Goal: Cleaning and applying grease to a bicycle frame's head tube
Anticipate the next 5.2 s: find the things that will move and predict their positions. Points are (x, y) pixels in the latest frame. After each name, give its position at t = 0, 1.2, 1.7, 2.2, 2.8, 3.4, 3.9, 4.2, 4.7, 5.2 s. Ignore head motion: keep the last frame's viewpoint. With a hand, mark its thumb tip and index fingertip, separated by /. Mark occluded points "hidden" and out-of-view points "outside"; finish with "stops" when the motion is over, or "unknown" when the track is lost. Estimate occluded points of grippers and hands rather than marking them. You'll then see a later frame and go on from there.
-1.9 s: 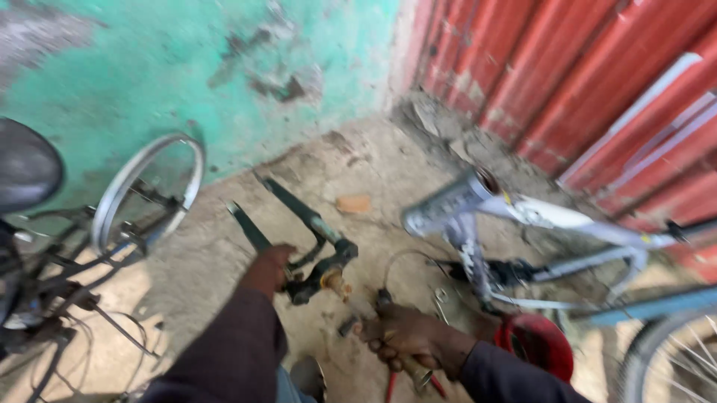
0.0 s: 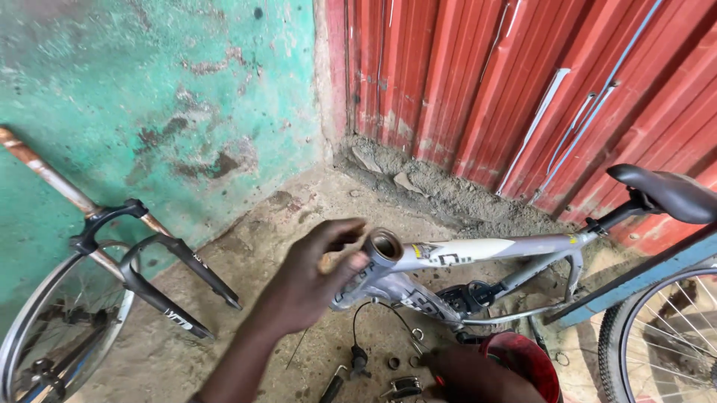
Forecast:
yellow toothbrush: hidden hidden hidden (570, 324) (400, 221) (401, 214) (401, 214) (408, 244) (421, 237) (410, 241)
left hand: (360, 259)/(361, 226) (456, 397)/(446, 401) (461, 393)/(450, 391) (304, 274)/(309, 271) (342, 294)/(338, 267) stops
right hand: (432, 390)/(421, 363) (481, 380)/(466, 371) (482, 346)/(475, 339) (603, 310)/(578, 315) (438, 209)/(410, 209) (436, 193)/(401, 200) (441, 191)/(404, 205) (425, 254)/(414, 249) (437, 231)/(446, 244) (428, 234)/(430, 236)

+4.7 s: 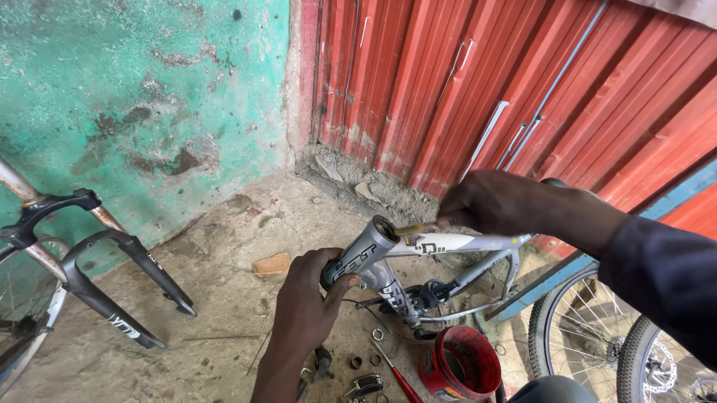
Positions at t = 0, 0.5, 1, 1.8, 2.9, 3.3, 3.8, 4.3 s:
yellow toothbrush: (426, 226) (417, 229) (411, 220) (404, 214) (402, 219) (411, 231) (414, 236) (406, 236)
right hand: (441, 221)/(444, 233) (434, 223)/(432, 226) (422, 214)/(421, 216) (417, 206)/(405, 202) (404, 216)/(416, 217) (416, 232)/(423, 238) (421, 246)/(445, 241) (412, 239)/(419, 241)

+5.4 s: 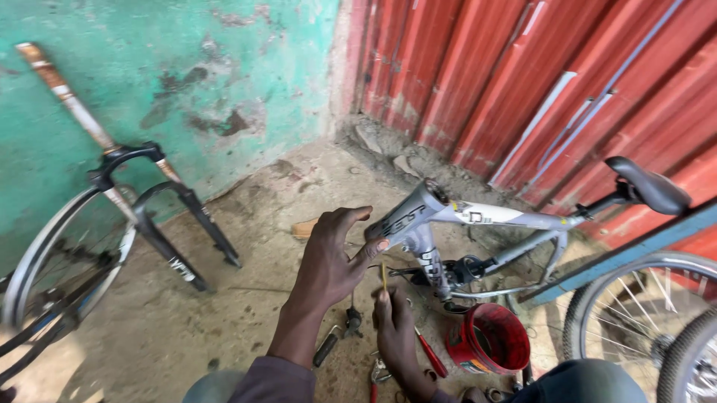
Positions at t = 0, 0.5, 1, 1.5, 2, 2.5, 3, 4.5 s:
silver bicycle frame with black saddle: (479, 235) (483, 234) (444, 250) (412, 247) (361, 248) (385, 257) (440, 258) (381, 221)
yellow toothbrush: (384, 280) (515, 285) (505, 298) (491, 309) (483, 311) (468, 313) (444, 318) (372, 301)
left hand: (384, 242)/(371, 211) (413, 219)/(393, 207) (330, 248)/(306, 230) (274, 269)/(262, 275) (225, 309)/(224, 330) (268, 297)/(260, 307) (358, 312)/(357, 307) (266, 263)/(274, 262)
right hand: (383, 293)/(374, 302) (500, 280)/(488, 280) (490, 293)/(480, 296) (476, 307)/(471, 315) (469, 308)/(463, 314) (457, 310)/(449, 318) (430, 318)/(430, 333) (385, 304)/(375, 296)

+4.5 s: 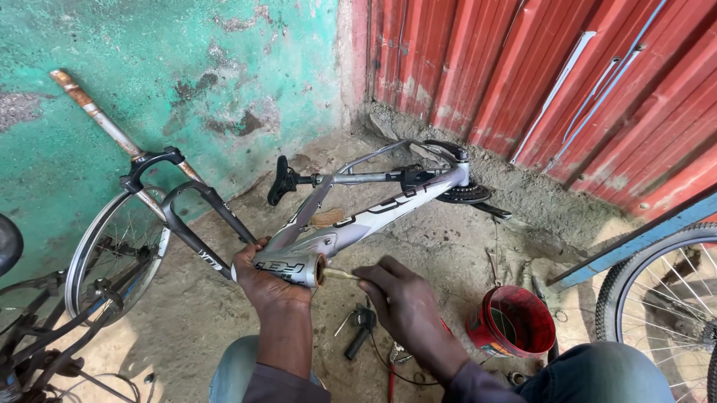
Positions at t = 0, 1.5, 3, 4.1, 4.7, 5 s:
silver bicycle frame with black saddle: (358, 201) (356, 207) (349, 211) (342, 206) stops
yellow toothbrush: (351, 276) (338, 270) (334, 264) (333, 258) (330, 255) (330, 296)
left hand: (255, 245)/(264, 244) (258, 250)/(264, 250) (246, 257)/(253, 260) stops
right hand: (362, 279)/(355, 272) (344, 270)/(344, 273) (345, 260)/(348, 260) (338, 258)/(347, 256) (342, 254)/(346, 254) (344, 305)/(353, 316)

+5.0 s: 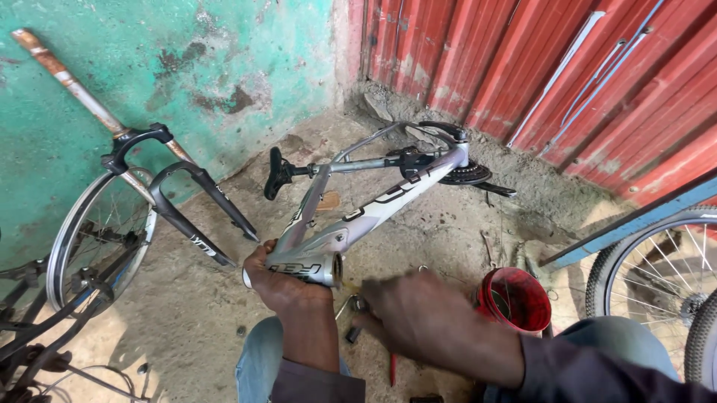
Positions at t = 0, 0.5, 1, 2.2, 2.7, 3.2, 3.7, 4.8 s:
yellow toothbrush: (356, 288) (356, 285) (357, 291) (362, 247) (354, 255) (354, 267) (350, 278) (358, 241)
right hand: (372, 297)/(382, 308) (368, 292)/(387, 302) (358, 295)/(387, 305) (374, 258)/(377, 258) (378, 256)/(387, 264) (360, 291)/(372, 274) (361, 301)/(371, 299) (387, 258)/(390, 259)

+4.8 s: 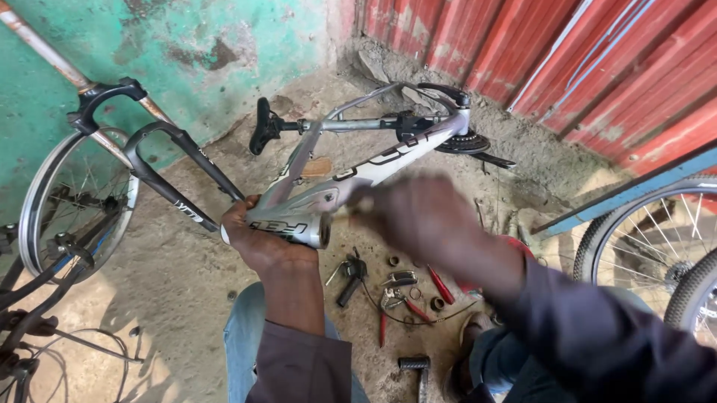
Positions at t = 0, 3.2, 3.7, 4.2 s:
silver bicycle frame with black saddle: (353, 154) hidden hidden (429, 153)
red bucket with dark liquid: (504, 260) outside outside hidden
dirty rag: hidden (543, 388) (543, 388) (670, 280)
right hand: (376, 228)/(380, 229) outside outside (704, 280)/(686, 280)

